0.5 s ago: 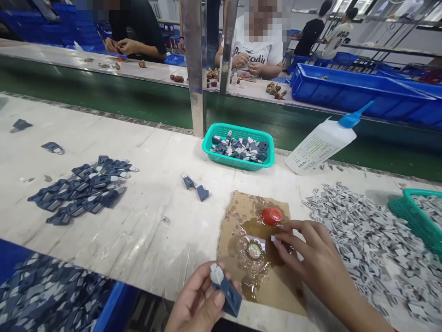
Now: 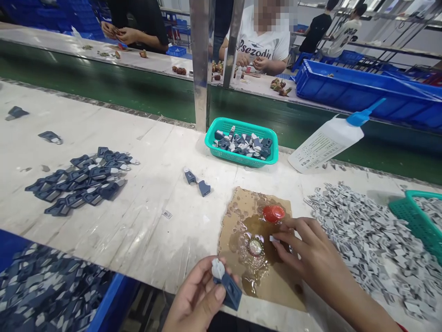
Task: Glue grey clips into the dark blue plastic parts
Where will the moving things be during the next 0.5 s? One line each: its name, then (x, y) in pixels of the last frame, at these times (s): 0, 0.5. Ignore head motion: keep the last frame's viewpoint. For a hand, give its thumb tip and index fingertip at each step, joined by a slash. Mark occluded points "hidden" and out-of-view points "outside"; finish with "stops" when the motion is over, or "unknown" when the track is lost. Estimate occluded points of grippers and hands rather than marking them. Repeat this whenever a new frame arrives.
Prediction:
right hand: (280, 237)/(275, 237) (286, 237)/(284, 234)

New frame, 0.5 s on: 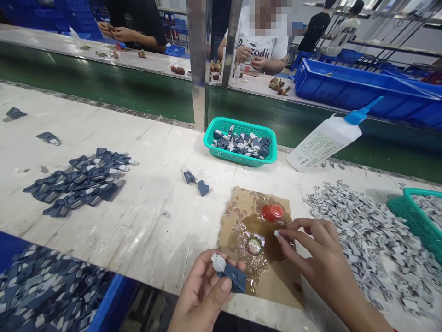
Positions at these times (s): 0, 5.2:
dark blue plastic part with grey tip: (230, 273) (125, 179)

